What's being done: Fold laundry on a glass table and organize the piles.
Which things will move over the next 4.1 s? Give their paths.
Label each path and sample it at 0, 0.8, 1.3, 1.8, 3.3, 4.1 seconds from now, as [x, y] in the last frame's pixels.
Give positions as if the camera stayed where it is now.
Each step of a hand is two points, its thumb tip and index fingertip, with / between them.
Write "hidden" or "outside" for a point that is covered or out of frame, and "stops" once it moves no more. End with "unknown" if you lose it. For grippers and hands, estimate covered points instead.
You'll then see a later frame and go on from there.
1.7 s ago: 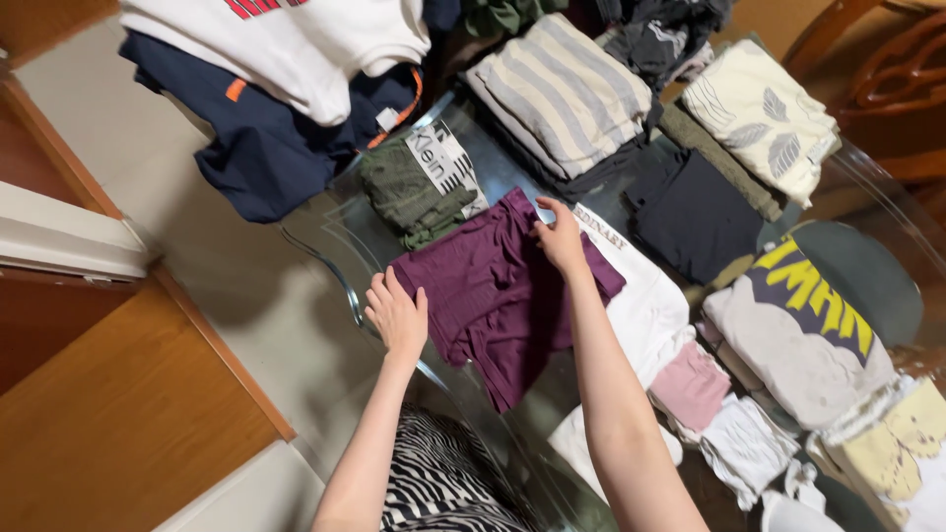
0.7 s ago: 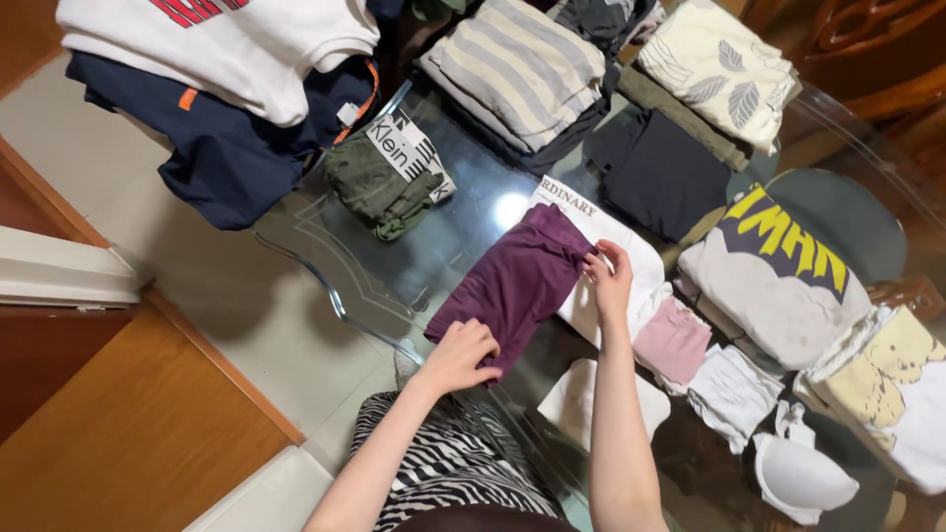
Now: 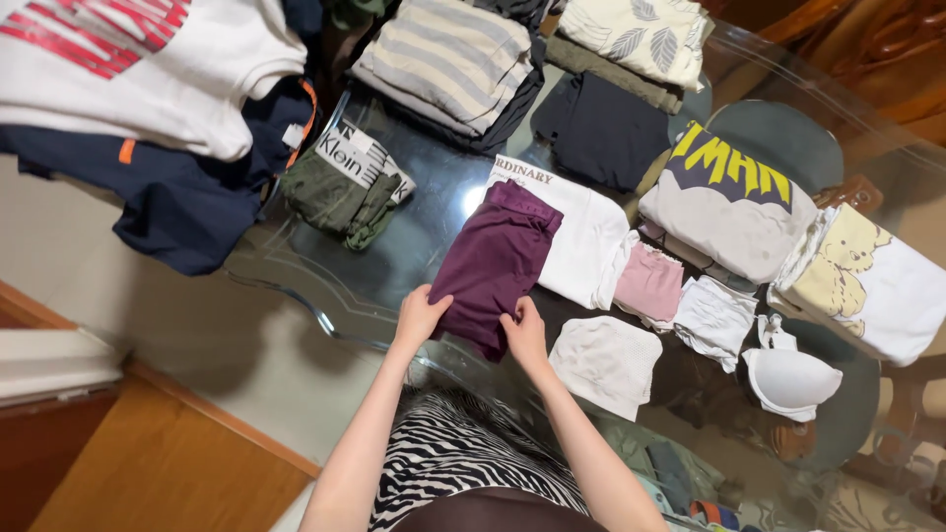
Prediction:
purple boxer shorts: [495, 267] [541, 230] [540, 229] [406, 226] [300, 166] [355, 159]
left hand: [451, 299]/[438, 290] [502, 226]/[501, 195] [535, 285]/[554, 227] [363, 228]/[399, 212] [303, 171]/[297, 142] [463, 248]/[487, 218]
right hand: [503, 313]/[512, 311] [575, 269]/[589, 260] [553, 237]/[551, 232] [475, 226]/[482, 225] [331, 199]/[370, 174] [477, 242]/[496, 220]

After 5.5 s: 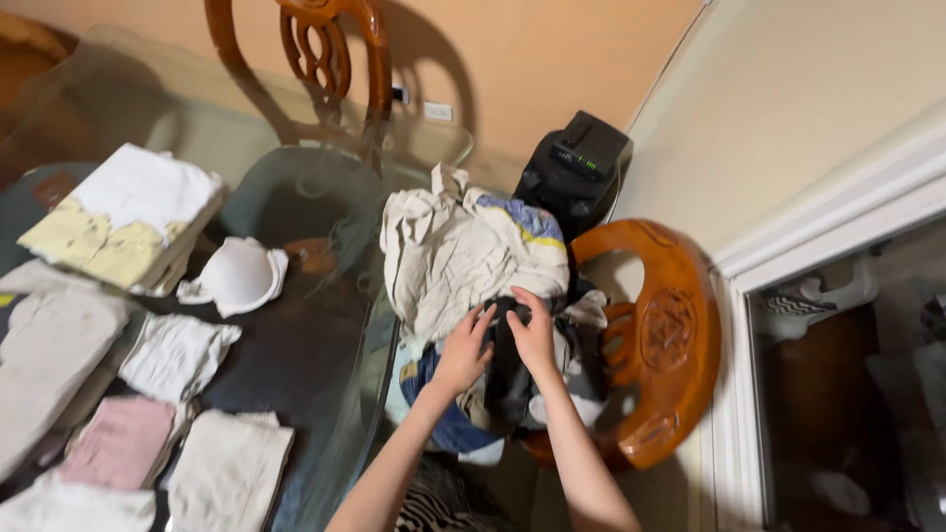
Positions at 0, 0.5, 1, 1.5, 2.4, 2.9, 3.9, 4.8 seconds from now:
colorful printed towel with cream back: [503, 248] [486, 264] [483, 251] [461, 340] outside outside outside outside
left hand: [491, 347]/[493, 304] [481, 325]/[477, 294] [454, 275]/[472, 285] [438, 340]/[439, 337] outside outside outside outside
right hand: [509, 313]/[514, 289] [494, 276]/[514, 240] [449, 318]/[450, 317] [497, 293]/[495, 279] outside outside unknown

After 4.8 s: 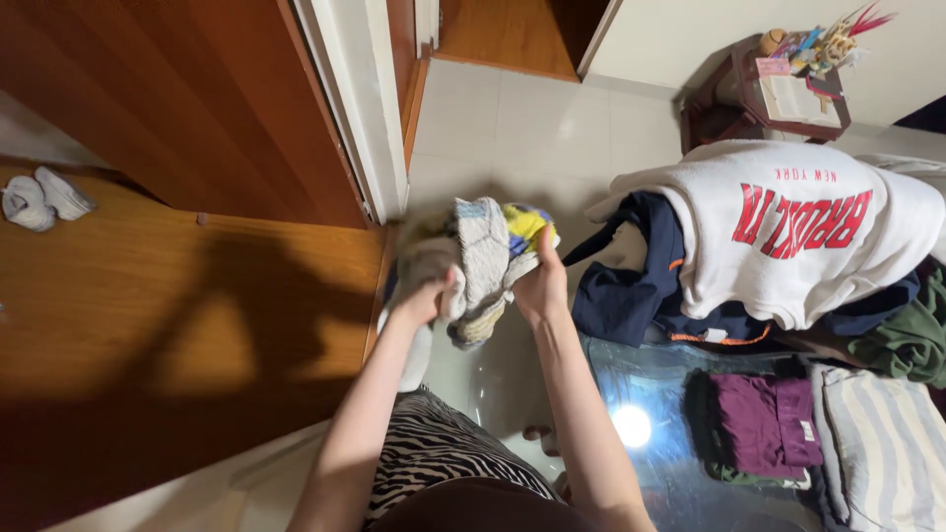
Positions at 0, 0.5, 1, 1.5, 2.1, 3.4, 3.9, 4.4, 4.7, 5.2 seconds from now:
colorful printed towel with cream back: [473, 266] [477, 255] [465, 272] [461, 263] [453, 251] [421, 230] [434, 284] [424, 276] [410, 239] [417, 242]
left hand: [446, 272]/[454, 274] [407, 230]/[404, 227] [396, 206]/[389, 187] [313, 247]/[301, 253] [360, 263]/[357, 247] [254, 258]/[210, 243] [261, 244]/[265, 244] [216, 227]/[222, 232] [207, 236]/[196, 222] [191, 235]/[186, 220]
right hand: [547, 227]/[519, 215] [592, 210]/[577, 207] [579, 234]/[571, 230] [603, 222]/[610, 222] [544, 183]/[528, 154] [609, 154]/[613, 125] [588, 204]/[586, 215] [606, 206]/[591, 201] [578, 197]/[603, 163] [632, 184]/[628, 173]

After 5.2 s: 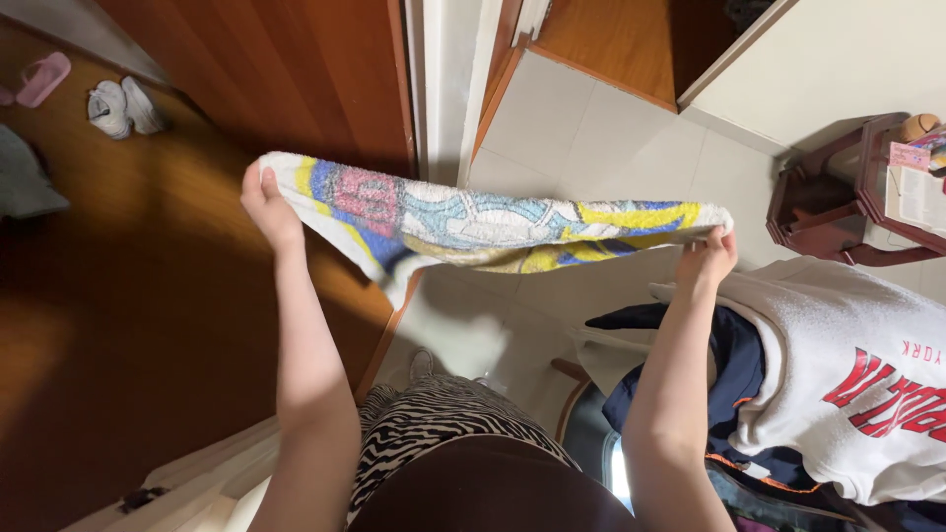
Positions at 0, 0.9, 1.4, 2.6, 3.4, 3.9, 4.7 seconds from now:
colorful printed towel with cream back: [480, 231] [492, 258] [484, 255] [516, 323] [534, 309] [512, 287] [490, 272]
left hand: [268, 171]/[267, 154] [258, 200]/[254, 188] [232, 203]/[228, 191] [405, 137]/[408, 129] [554, 191]/[559, 134] [535, 174]/[529, 118] [444, 152]/[436, 114]
right hand: [721, 225]/[719, 212] [753, 220]/[742, 226] [743, 216]/[732, 233] [753, 174]/[734, 190] [582, 189]/[566, 203] [540, 253]/[534, 242] [474, 298]/[477, 259]

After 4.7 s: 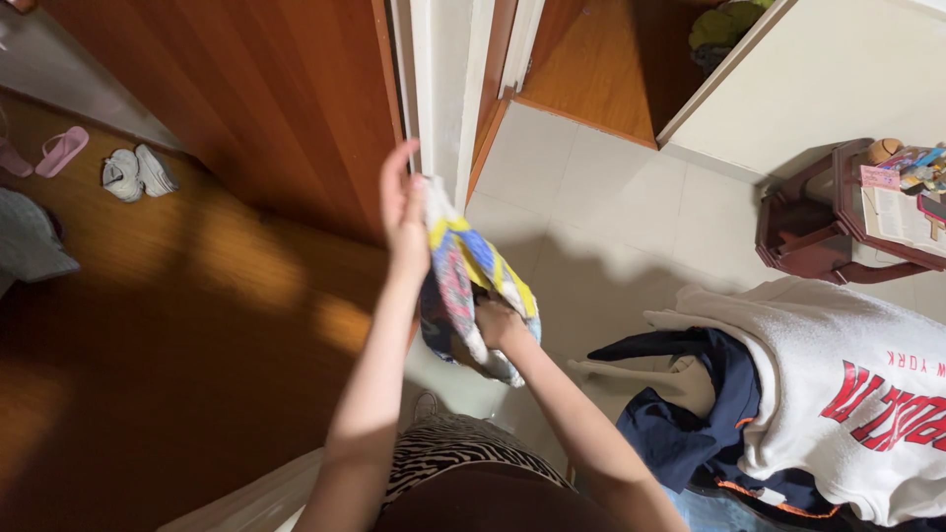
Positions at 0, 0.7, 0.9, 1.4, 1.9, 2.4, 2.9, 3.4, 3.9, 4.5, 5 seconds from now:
colorful printed towel with cream back: [470, 288] [439, 269] [443, 263] [443, 289] [439, 282] [437, 291] [431, 287] [428, 286] [434, 266] [421, 269] [440, 266]
left hand: [419, 178]/[409, 144] [342, 184]/[326, 158] [357, 181]/[350, 156] [376, 189]/[370, 163] [366, 184]/[359, 157] [380, 187]/[377, 162] [377, 193]/[375, 169] [353, 198]/[350, 177] [338, 196]/[331, 176] [357, 179]/[353, 161] [344, 181]/[337, 161]
right hand: [458, 317]/[460, 281] [541, 281]/[553, 285] [521, 291]/[526, 287] [516, 296]/[524, 304] [509, 318]/[500, 314] [485, 340]/[474, 319] [478, 322]/[484, 295] [505, 288]/[518, 274] [563, 300]/[546, 286] [503, 346]/[488, 322] [510, 329]/[530, 303]

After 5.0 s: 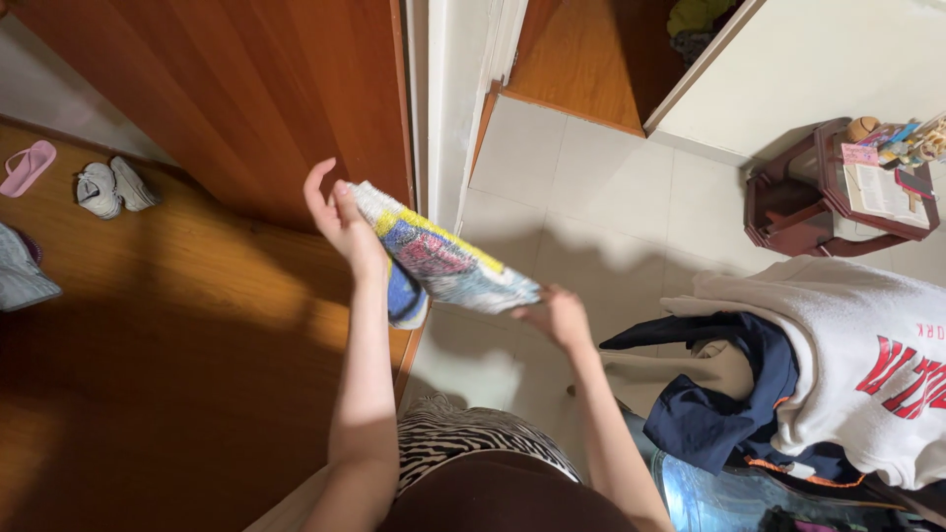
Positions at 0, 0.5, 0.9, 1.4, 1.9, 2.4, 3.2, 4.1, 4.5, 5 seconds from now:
colorful printed towel with cream back: [439, 263] [474, 258] [488, 259] [527, 247] [522, 263] [508, 255] [535, 242] [516, 247] [542, 225] [522, 258]
left hand: [339, 183]/[331, 163] [383, 200]/[335, 151] [393, 218]/[355, 155] [420, 198]/[411, 192] [472, 175]/[474, 164] [423, 161]/[420, 147] [395, 101]/[452, 125] [436, 198]/[457, 212] [476, 221]/[467, 201] [486, 212]/[480, 194]
right hand: [512, 322]/[530, 296] [600, 231]/[614, 202] [638, 225]/[653, 204] [681, 222]/[698, 201] [587, 290]/[603, 255] [598, 279]/[604, 250] [645, 196]/[627, 189] [607, 230]/[592, 231] [633, 209]/[635, 188] [616, 256]/[665, 216]

